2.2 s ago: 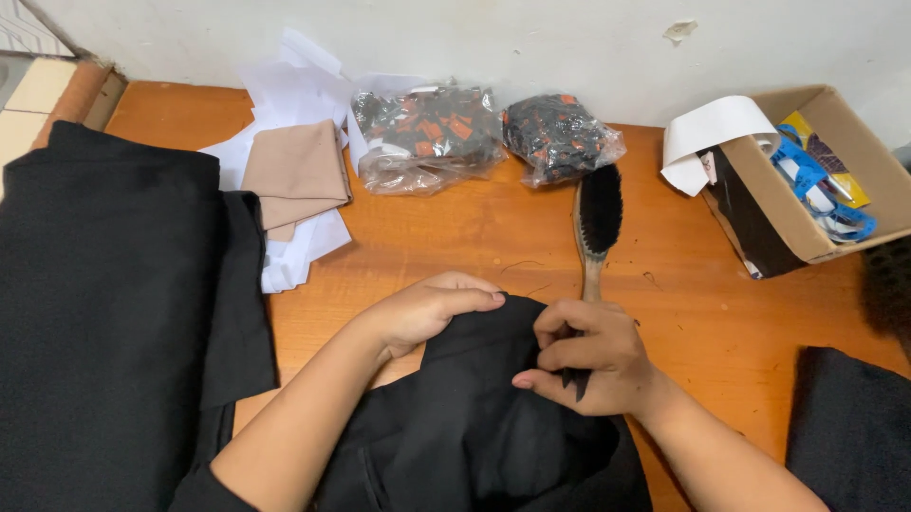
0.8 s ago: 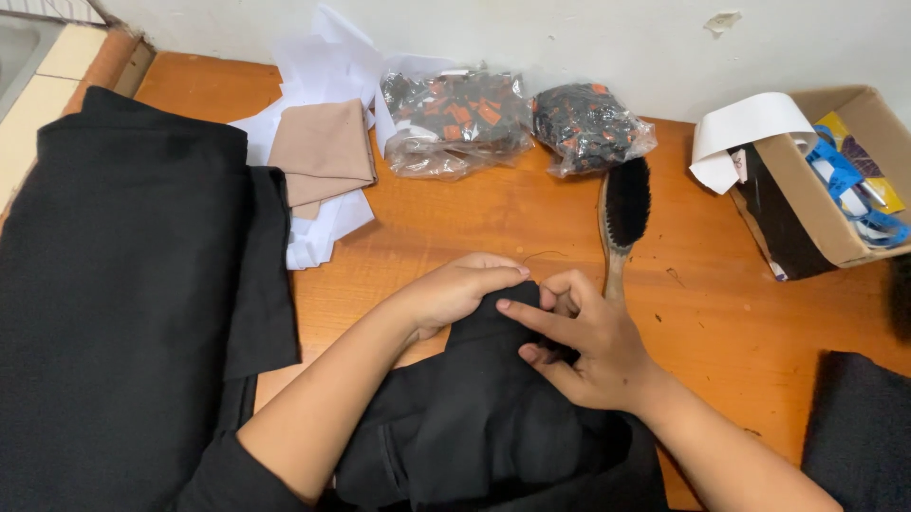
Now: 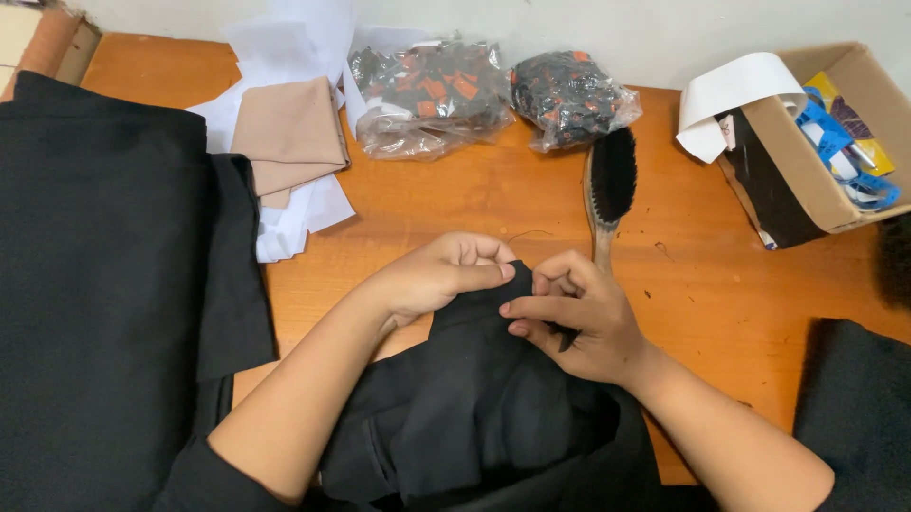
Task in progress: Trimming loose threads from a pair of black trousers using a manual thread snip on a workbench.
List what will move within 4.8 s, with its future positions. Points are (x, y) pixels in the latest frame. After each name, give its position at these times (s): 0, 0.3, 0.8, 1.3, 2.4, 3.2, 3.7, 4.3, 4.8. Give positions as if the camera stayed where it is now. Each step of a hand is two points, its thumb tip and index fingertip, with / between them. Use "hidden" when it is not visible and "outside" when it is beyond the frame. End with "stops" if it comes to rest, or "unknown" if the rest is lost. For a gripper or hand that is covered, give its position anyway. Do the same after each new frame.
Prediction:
black trousers: (484, 401) (489, 398) (493, 379) (498, 360) (496, 354) (499, 356) (503, 347) (500, 353) (487, 352)
black thread snips: (564, 334) (569, 335) (588, 307) hidden hidden (600, 249) (583, 283) (553, 293) (525, 303)
left hand: (510, 273)/(517, 283) (511, 273)/(521, 282) (495, 317)/(522, 279) (487, 328)/(496, 326) (496, 319)/(477, 314) (502, 290)/(501, 310) (505, 291)/(491, 307) (507, 306)/(503, 310) (510, 297)/(485, 309)
right hand: (515, 315)/(509, 311) (516, 314)/(513, 319) (541, 301)/(553, 299) (626, 307)/(618, 333) (555, 283)/(552, 278) (601, 263)/(575, 223) (611, 276)/(567, 263) (696, 265)/(625, 299) (534, 282)/(541, 297)

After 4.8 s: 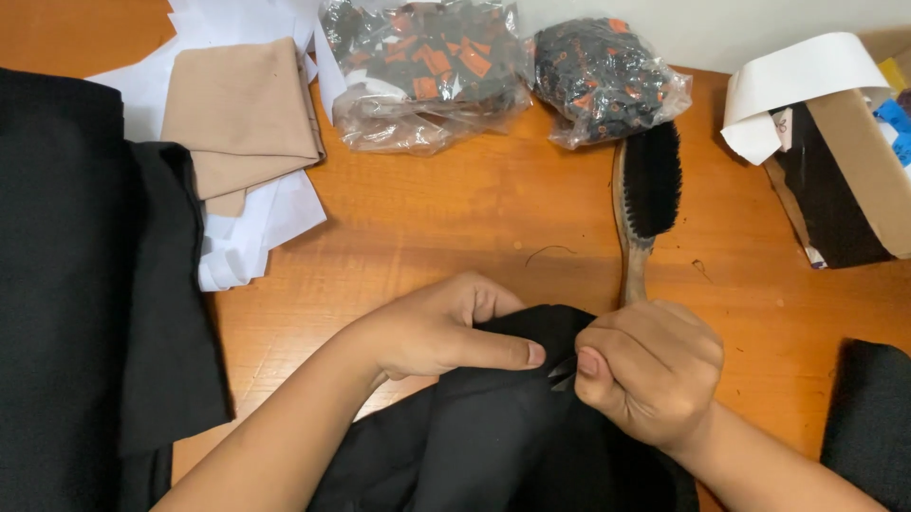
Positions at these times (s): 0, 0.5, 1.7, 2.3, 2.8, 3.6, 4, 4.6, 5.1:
black thread snips: (567, 373) (562, 373) (568, 366) (581, 364) (630, 401) (662, 308) (619, 400) (734, 330) (644, 332)
left hand: (542, 358)/(508, 370) (543, 358)/(519, 372) (547, 350)/(491, 354) (546, 348)/(496, 353) (540, 349)/(519, 359) (538, 397)/(550, 369) (530, 347)/(537, 354) (532, 352)/(540, 360) (461, 359)/(507, 360)
right hand: (585, 353)/(583, 356) (579, 346)/(588, 359) (583, 336)/(591, 354) (604, 330)/(600, 355) (557, 386)/(556, 354) (606, 282)/(595, 301) (552, 364)/(545, 350) (702, 286)/(660, 311) (587, 341)/(582, 301)

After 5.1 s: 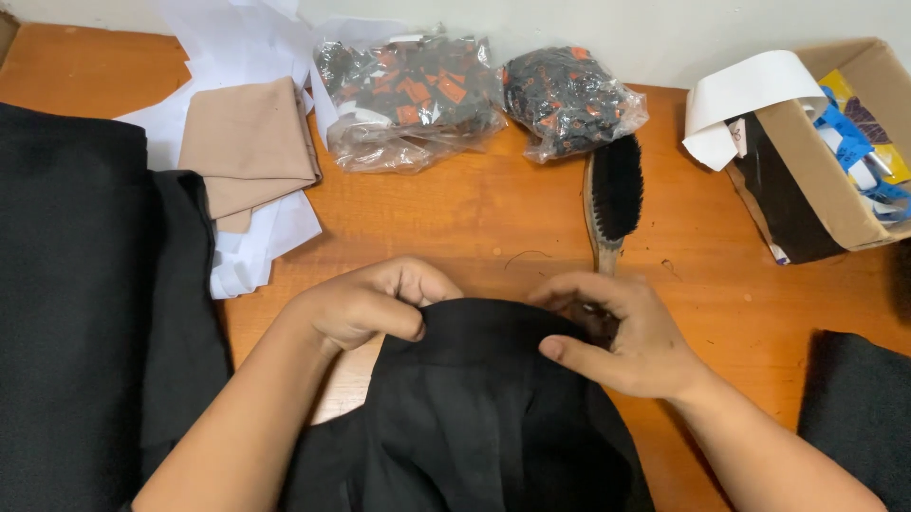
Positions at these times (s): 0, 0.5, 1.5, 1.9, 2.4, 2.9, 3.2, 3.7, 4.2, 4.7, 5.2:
black thread snips: (598, 319) (604, 325) (605, 368) (601, 368) (603, 374) (558, 386) (584, 376) (577, 385) (568, 383) (597, 375) (551, 378)
left hand: (433, 345)/(474, 345) (481, 373)/(458, 373) (492, 364)/(464, 366) (480, 359)/(451, 360) (475, 357)/(452, 360) (480, 356)/(458, 361) (482, 355)/(460, 361) (478, 355)/(455, 360) (480, 355)/(460, 361) (475, 355)/(459, 359) (496, 348)/(479, 357)
right hand: (548, 328)/(544, 294) (546, 315)/(536, 294) (557, 324)/(545, 348) (542, 337)/(526, 359) (561, 328)/(546, 351) (539, 354)/(506, 356) (556, 355)/(533, 350) (547, 363)/(519, 362) (546, 350)/(517, 359) (547, 339)/(524, 360) (558, 334)/(506, 353)

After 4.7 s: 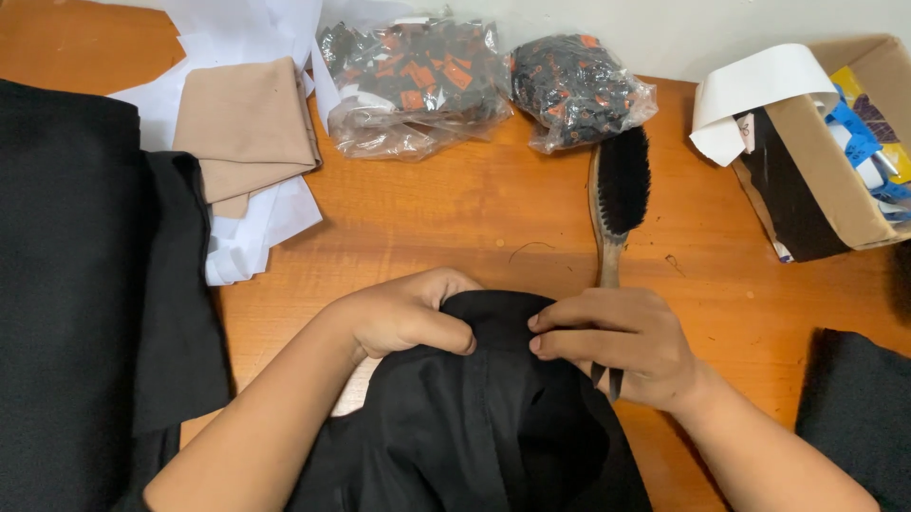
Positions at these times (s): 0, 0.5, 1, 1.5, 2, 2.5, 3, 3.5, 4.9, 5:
black thread snips: (606, 370) (557, 372) (595, 339) (595, 349) (581, 363) (552, 355) (552, 350) (614, 299) (576, 334) (577, 342)
left hand: (479, 348)/(463, 351) (501, 341)/(483, 350) (478, 340)/(473, 348) (487, 352)/(496, 353) (501, 354)/(471, 343) (501, 356)/(501, 356) (502, 355)/(505, 353) (499, 351)/(488, 349) (498, 353)/(513, 345) (498, 353)/(508, 346)
right hand: (556, 332)/(532, 353) (565, 327)/(510, 347) (569, 317)/(558, 337) (539, 354)/(560, 329) (548, 370)/(555, 389) (530, 364)/(534, 393) (526, 356)/(533, 389) (604, 300)/(594, 311) (586, 339)/(550, 289) (571, 356)/(547, 311)

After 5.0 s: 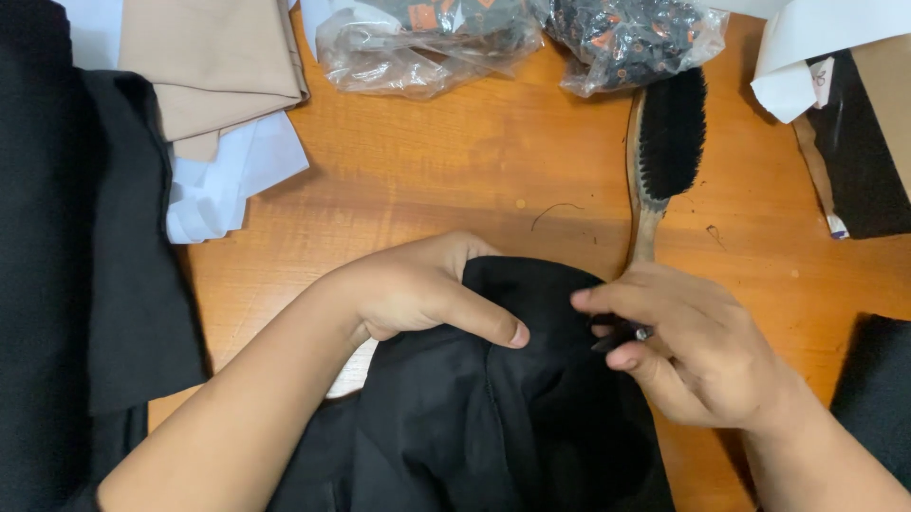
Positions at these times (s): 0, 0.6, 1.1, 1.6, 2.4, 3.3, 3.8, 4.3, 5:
black thread snips: (621, 334) (566, 339) (556, 335) (552, 335) (594, 344) (583, 332) (556, 332) (550, 336) (543, 336)
left hand: (520, 341)/(531, 330) (521, 335)/(511, 330) (522, 333)/(513, 328) (520, 333)/(510, 329) (517, 331)/(511, 332) (518, 332)/(514, 331) (519, 330)/(511, 331) (514, 331)/(504, 329) (516, 330)/(511, 330)
right hand: (614, 352)/(584, 294) (561, 354)/(568, 328) (549, 350)/(559, 326) (544, 352)/(553, 330) (542, 349)/(537, 306) (564, 345)/(564, 301) (544, 358)/(546, 328) (544, 360)/(548, 335) (538, 357)/(551, 337)

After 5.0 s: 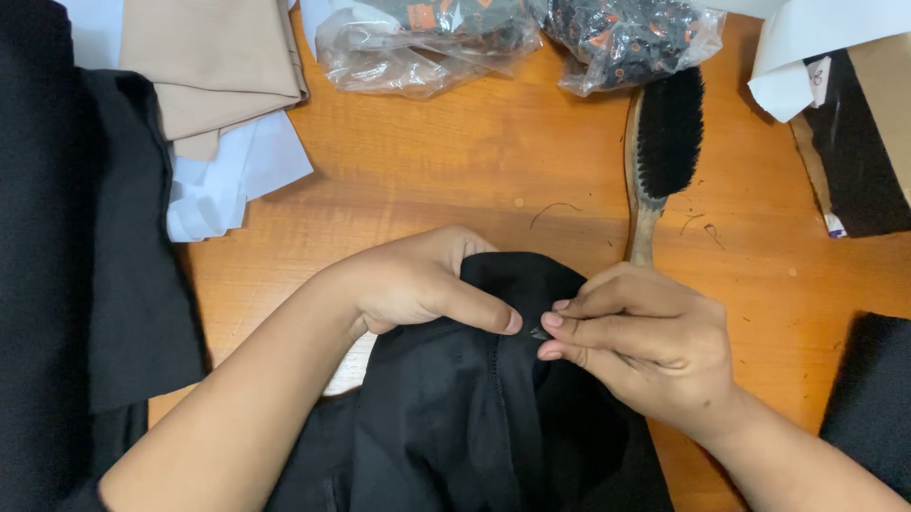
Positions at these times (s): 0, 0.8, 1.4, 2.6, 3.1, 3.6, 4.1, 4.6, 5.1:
black thread snips: (542, 333) (688, 283) (653, 292) (625, 334) (637, 349) (631, 364) (725, 278) (656, 320) (670, 343)
left hand: (516, 327)/(511, 328) (521, 334)/(541, 329) (523, 328)/(550, 311) (533, 293)/(540, 302) (515, 286)/(533, 279) (515, 283)/(541, 273) (506, 278)/(528, 263) (503, 294)/(531, 291) (522, 343)/(559, 310)
right hand: (538, 354)/(550, 334) (633, 297)/(623, 258) (595, 290)/(586, 286) (584, 295)/(571, 316) (571, 308)/(562, 324) (544, 377)/(549, 332) (676, 242)/(653, 247) (593, 348)/(575, 272) (575, 341)/(583, 332)

